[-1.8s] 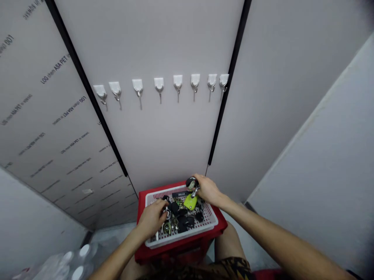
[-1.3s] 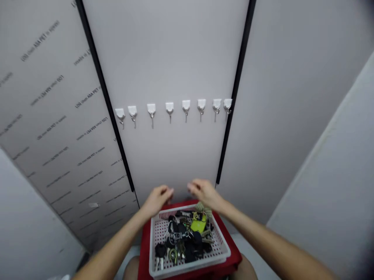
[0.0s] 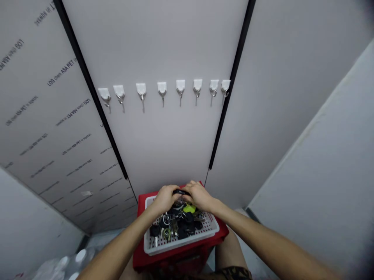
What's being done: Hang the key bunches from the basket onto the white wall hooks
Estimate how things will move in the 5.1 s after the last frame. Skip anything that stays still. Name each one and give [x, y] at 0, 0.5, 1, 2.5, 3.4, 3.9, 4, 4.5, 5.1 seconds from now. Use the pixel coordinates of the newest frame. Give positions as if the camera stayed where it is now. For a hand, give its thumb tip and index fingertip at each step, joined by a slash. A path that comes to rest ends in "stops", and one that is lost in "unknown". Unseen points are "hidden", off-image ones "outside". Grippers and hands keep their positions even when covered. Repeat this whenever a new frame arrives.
black strap keychain with yellow-green charm: [188, 205] [191, 195] [193, 194] [217, 142] stops
black oval key with silver clasp: hidden hidden hidden hidden [188, 193] [206, 122] [209, 112] stops
left hand: [180, 193]/[183, 191] [182, 210]/[183, 209] [187, 172]/[189, 167] [177, 202]/[180, 196] [187, 199]/[185, 185] [212, 124]/[214, 122] [214, 115]/[216, 111] [190, 146]/[191, 141] [167, 211]/[171, 208]
right hand: [183, 197]/[183, 194] [190, 185]/[192, 188] [189, 176]/[184, 178] [199, 189]/[193, 186] [189, 186]/[191, 188] [217, 107]/[220, 107] [221, 95]/[224, 93] [219, 115]/[218, 107] [178, 222]/[174, 216]

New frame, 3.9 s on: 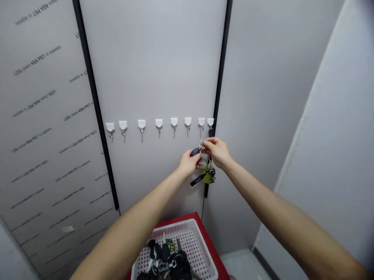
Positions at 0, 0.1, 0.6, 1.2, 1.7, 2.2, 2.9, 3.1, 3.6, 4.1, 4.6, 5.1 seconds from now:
black oval key with silver clasp: [196, 152] [198, 143] stops
black keys with long silver clip: hidden hidden hidden [164, 253] [164, 246] [189, 155] [184, 152] stops
black oval-headed key bunch: hidden hidden hidden hidden hidden hidden hidden hidden [164, 257] [162, 225] [168, 209] [172, 147]
left hand: [199, 156]/[201, 153] [201, 148]/[202, 144] [182, 174]/[184, 169] [158, 250]/[163, 246] [163, 243]/[170, 235] [188, 166]/[191, 164] [170, 204]/[172, 198] [161, 251]/[166, 240] [157, 262]/[165, 255] [157, 227]/[159, 223] [163, 215]/[164, 208] [170, 147]/[173, 146]
right hand: [203, 142]/[205, 141] [206, 132]/[208, 131] [206, 147]/[205, 141] [170, 266]/[166, 257] [168, 248]/[169, 244] [189, 143]/[193, 144] [183, 186]/[179, 180] [177, 265]/[171, 248] [169, 267]/[169, 262] [169, 232]/[169, 231] [171, 202]/[172, 204] [174, 138]/[176, 139]

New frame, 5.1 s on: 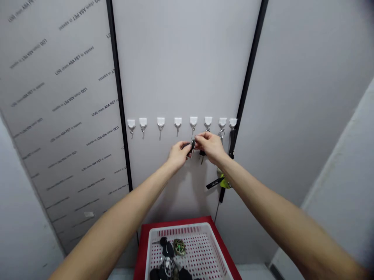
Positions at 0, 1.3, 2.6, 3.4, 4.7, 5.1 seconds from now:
black-headed keys on a ring: hidden [178, 266] [184, 217] [183, 193] [177, 141] [177, 141]
left hand: [191, 146]/[193, 146] [171, 272]/[174, 270] [178, 212]/[177, 219] [164, 186]/[166, 187] [167, 250]/[171, 245] [164, 253]/[168, 249]
right hand: [196, 137]/[197, 138] [187, 271]/[183, 273] [191, 217]/[182, 203] [186, 188]/[186, 187] [177, 268]/[173, 256] [184, 252]/[182, 253]

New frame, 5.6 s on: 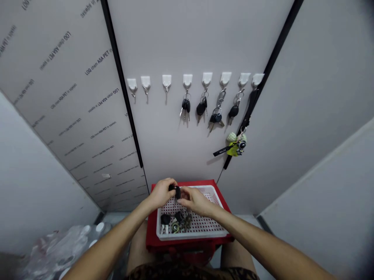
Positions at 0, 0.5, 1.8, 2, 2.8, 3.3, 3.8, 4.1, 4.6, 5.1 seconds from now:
small black-headed key bunch: [176, 191] [180, 179] [167, 104] stops
key bunch with green wheel charm: [184, 220] [184, 220] [184, 220] [184, 220] [174, 208] [177, 186] [170, 172] [145, 121] [147, 116] [147, 117]
left hand: [174, 190]/[176, 190] [178, 180]/[179, 181] [164, 109]/[164, 98] [165, 145]/[166, 136] [179, 199]/[179, 183] [175, 183]/[176, 183] [167, 161]/[170, 162] [142, 104]/[143, 106] [143, 109]/[142, 106] [169, 197]/[171, 196]
right hand: [179, 202]/[176, 197] [184, 175]/[182, 180] [171, 93]/[166, 95] [176, 134]/[170, 128] [176, 192]/[179, 193] [183, 169]/[184, 169] [172, 161]/[171, 168] [148, 107]/[151, 117] [149, 109]/[148, 109] [168, 236]/[165, 224]

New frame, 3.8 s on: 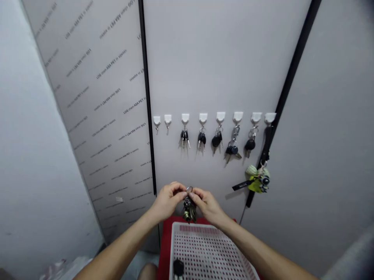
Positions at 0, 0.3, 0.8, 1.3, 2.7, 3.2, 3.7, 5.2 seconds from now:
key bunch with green wheel charm: [189, 208] [167, 154] [167, 146] stops
small black round-headed keys: [178, 268] [178, 268] [178, 268] [176, 277] [158, 167] [153, 130] [154, 134] [151, 129]
left hand: [185, 194]/[187, 195] [166, 139]/[166, 140] [164, 141]/[164, 139] [184, 237]/[186, 235] [155, 170]/[162, 164] [149, 129]/[153, 126] [151, 136]/[155, 137] [148, 132]/[149, 133]
right hand: [190, 195]/[188, 202] [170, 141]/[172, 150] [170, 142]/[169, 141] outside/[178, 274] [160, 167]/[161, 162] [157, 126]/[155, 126] [160, 128]/[159, 131] [155, 126]/[156, 128]

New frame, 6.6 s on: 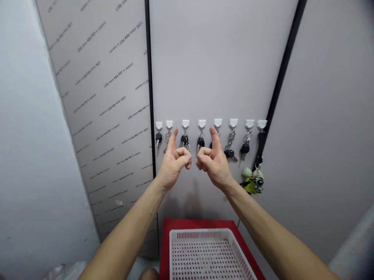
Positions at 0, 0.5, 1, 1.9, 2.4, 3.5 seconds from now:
key bunch with green wheel charm: [168, 145] [168, 145] [168, 146] [193, 229] hidden hidden
small black round-headed keys: [159, 138] [159, 138] [159, 137] [186, 216] [195, 247] hidden
left hand: [191, 156]/[176, 129] [173, 150]/[165, 138] [159, 140]/[156, 140] [182, 222]/[184, 227] [192, 143]/[180, 132] [215, 170]/[208, 158]
right hand: [199, 153]/[212, 129] [193, 164]/[193, 148] [168, 146]/[171, 143] [196, 217]/[192, 219] [203, 145]/[206, 139] [236, 158]/[234, 152]

